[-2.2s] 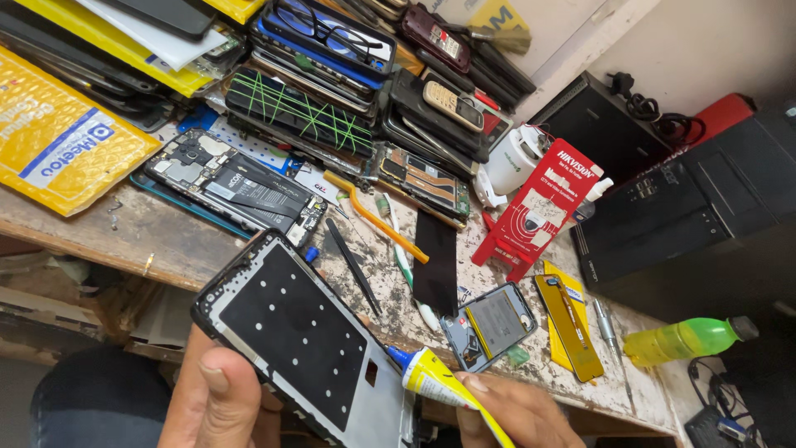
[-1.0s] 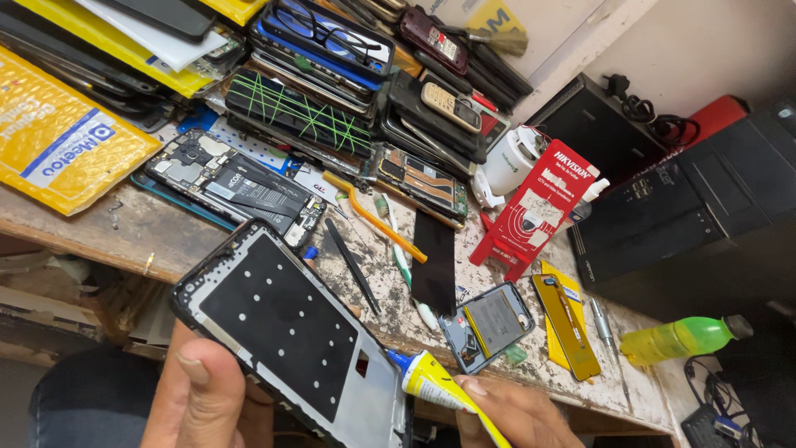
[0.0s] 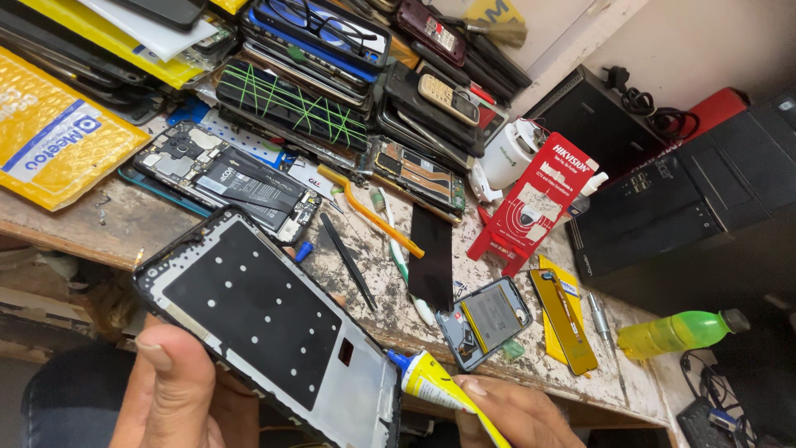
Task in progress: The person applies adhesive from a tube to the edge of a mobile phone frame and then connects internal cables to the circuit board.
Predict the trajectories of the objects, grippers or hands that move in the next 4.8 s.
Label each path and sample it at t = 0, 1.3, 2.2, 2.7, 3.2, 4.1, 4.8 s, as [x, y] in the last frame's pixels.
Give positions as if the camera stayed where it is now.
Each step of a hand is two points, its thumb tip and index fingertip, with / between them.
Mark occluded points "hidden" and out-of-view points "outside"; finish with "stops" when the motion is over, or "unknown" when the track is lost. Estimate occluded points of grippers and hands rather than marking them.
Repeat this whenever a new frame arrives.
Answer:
black and silver phone frame: [270, 333] [241, 328] [225, 328] [266, 346] [216, 352] stops
yellow glue tube: [449, 392] [455, 397] [449, 397] [486, 387] [427, 347] [360, 315] [359, 307]
left hand: [146, 333]/[202, 262] [111, 334]/[185, 254] [65, 334]/[176, 244] [158, 273]/[268, 261] [177, 250]/[240, 294] [191, 252]/[241, 289] [190, 250]/[241, 297]
right hand: [460, 408]/[469, 385] [478, 430]/[477, 390] [461, 402]/[471, 388] [484, 392]/[488, 372] [416, 352]/[411, 334] [342, 317]/[337, 304] [338, 308]/[337, 295]

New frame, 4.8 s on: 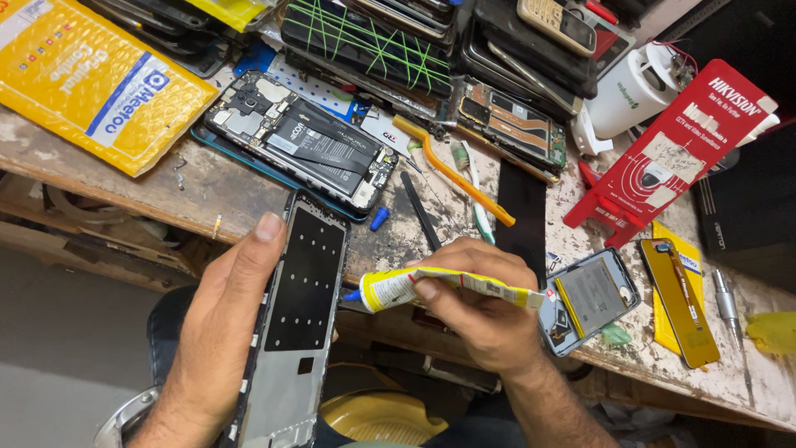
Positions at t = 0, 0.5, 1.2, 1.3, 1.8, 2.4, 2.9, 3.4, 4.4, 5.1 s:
black and silver phone frame: [294, 324] [292, 325] [289, 327] [289, 326] [286, 326] [286, 327] [284, 326] [301, 319] [365, 226] [365, 229]
yellow glue tube: [442, 285] [442, 273] [447, 255] [448, 252] [450, 244] [450, 245] [452, 246] [478, 248] [528, 352] [508, 385]
left hand: [264, 220]/[316, 267] [265, 222]/[318, 264] [268, 227]/[309, 260] [266, 233]/[312, 267] [267, 229]/[306, 263] [266, 228]/[309, 259] [262, 228]/[304, 256] [264, 224]/[326, 263] [284, 179]/[366, 149] [280, 181]/[352, 152]
right hand: [418, 284]/[417, 271] [421, 273]/[419, 260] [429, 257]/[429, 245] [430, 255]/[430, 243] [438, 247]/[437, 233] [435, 248]/[436, 235] [436, 249]/[436, 234] [465, 248]/[463, 233] [504, 347]/[508, 330] [479, 375]/[483, 353]

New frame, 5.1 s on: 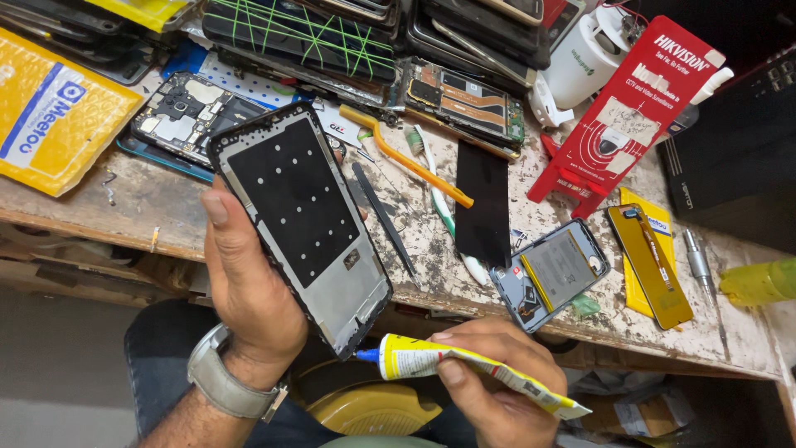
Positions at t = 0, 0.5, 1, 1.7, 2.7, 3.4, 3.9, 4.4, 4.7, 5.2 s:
black and silver phone frame: [302, 227] [304, 229] [365, 342] [358, 359] stops
yellow glue tube: [473, 367] [476, 374] [474, 279] [467, 303] outside [437, 379] [438, 349] [440, 333] [439, 325] [441, 312]
left hand: [195, 186]/[282, 148] [207, 197]/[293, 161] [307, 266]/[391, 292] [313, 273]/[387, 296] [310, 271]/[384, 294] [313, 267]/[381, 283] [312, 271]/[365, 284] [310, 273]/[365, 281] [312, 274]/[375, 288] [309, 272]/[382, 288]
right hand: [445, 360]/[446, 338] [448, 368]/[448, 348] [453, 273]/[456, 257] [435, 304]/[432, 286] outside/[398, 427] [409, 377]/[405, 356] [409, 347]/[410, 332] [414, 331]/[410, 317] [415, 323]/[412, 307] [418, 307]/[416, 295]

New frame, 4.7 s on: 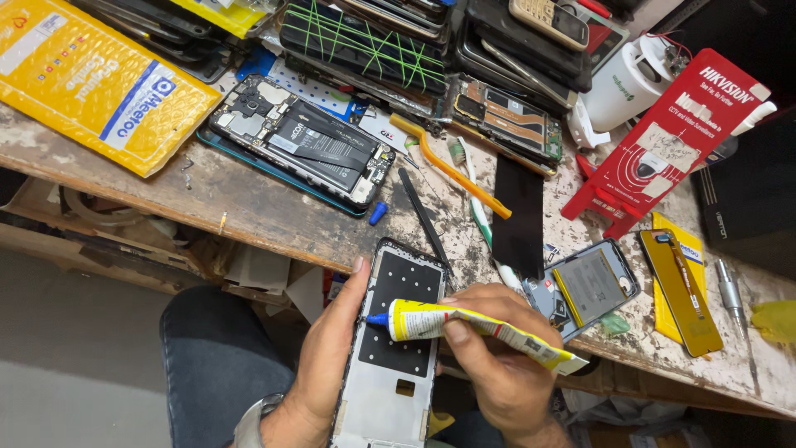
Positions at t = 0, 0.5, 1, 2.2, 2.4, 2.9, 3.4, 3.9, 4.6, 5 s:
black and silver phone frame: [391, 352] [392, 351] [391, 351] [391, 351] [392, 352] [380, 335] [260, 284] [284, 313] [362, 346] [366, 349]
yellow glue tube: [475, 327] [478, 315] [480, 300] [480, 279] [481, 274] [512, 304] [363, 292] [386, 317] [460, 323] [463, 328]
small blue tube cap: [377, 213] [377, 213] [377, 213] [377, 213] [377, 213] [377, 213] [377, 213] [380, 229] [474, 262] [469, 272]
left hand: [356, 269]/[413, 288] [354, 266]/[419, 288] [354, 266]/[417, 291] [353, 267]/[417, 298] [355, 265]/[419, 295] [319, 262]/[398, 269] [150, 236]/[302, 210] [186, 249]/[336, 232] [264, 286]/[410, 292] [282, 289]/[422, 297]
right hand: [451, 324]/[450, 308] [455, 308]/[455, 296] [454, 295]/[453, 280] [458, 274]/[460, 263] [459, 268]/[462, 258] [492, 283]/[509, 264] [429, 291]/[416, 266] [394, 242]/[390, 224] [501, 269]/[481, 237] [499, 277]/[474, 250]

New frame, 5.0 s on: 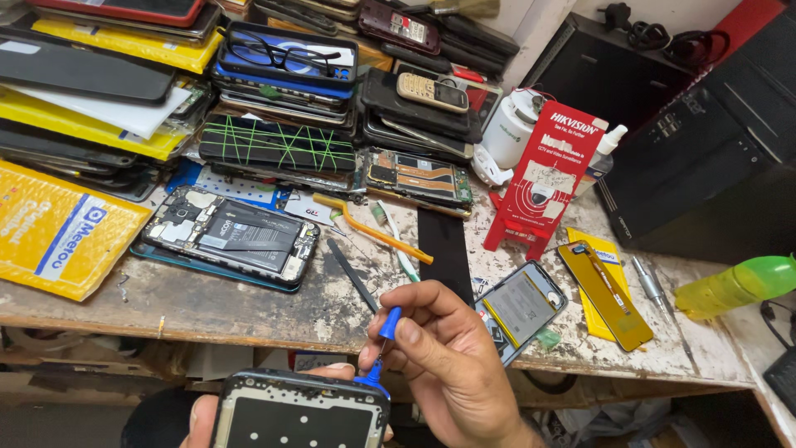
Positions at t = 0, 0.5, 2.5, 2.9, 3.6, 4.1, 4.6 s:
black and silver phone frame: [301, 417] [300, 420] hidden hidden [335, 308] [406, 330] [407, 337]
yellow glue tube: [372, 377] [370, 376] [330, 223] stops
small blue tube cap: [391, 322] [377, 345] hidden hidden hidden [271, 189] [271, 189]
phone display with golden-yellow backing: [604, 295] [604, 295] [605, 290] [695, 263] [670, 282] [652, 365] [530, 389]
right hand: [410, 323]/[390, 303] [390, 346]/[376, 320] [611, 346]/[646, 305] [729, 284]/[771, 246] [644, 298]/[719, 254] outside/[651, 319] outside/[543, 357]

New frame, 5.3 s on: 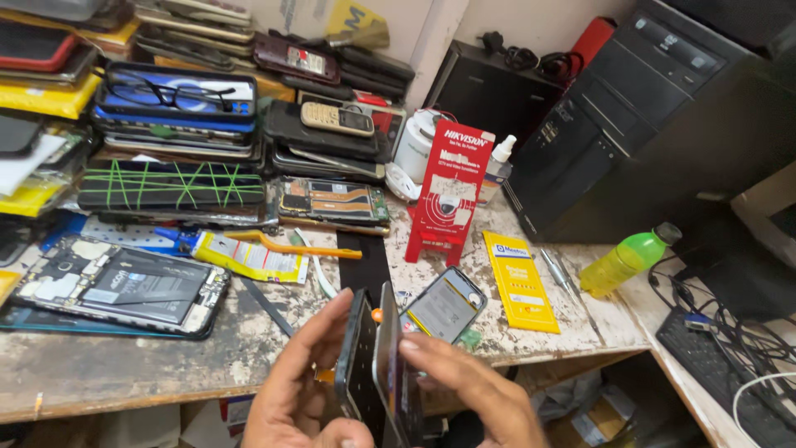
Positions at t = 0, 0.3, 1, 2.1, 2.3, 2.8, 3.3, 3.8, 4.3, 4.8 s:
black and silver phone frame: [354, 367] [352, 367] [347, 366] [380, 378] [370, 388] [357, 385] [350, 380] [351, 374] [348, 368] [360, 369]
phone display with golden-yellow backing: [391, 367] [375, 366] [363, 368] hidden hidden hidden hidden hidden hidden hidden
left hand: [377, 426]/[340, 303] [373, 426]/[338, 308] [365, 421]/[339, 312] [322, 338]/[333, 315] [337, 352]/[347, 343] [319, 347]/[334, 337] [308, 351]/[320, 337] [308, 354]/[320, 335] [307, 358]/[317, 335] [315, 362]/[324, 337]
right hand: [424, 424]/[413, 351] [412, 422]/[391, 367] [408, 424]/[378, 386] [424, 375]/[397, 349] [412, 380]/[388, 355] [404, 394]/[387, 352] [387, 390]/[383, 360] [391, 392]/[389, 354] [395, 400]/[390, 362] [414, 388]/[408, 362]

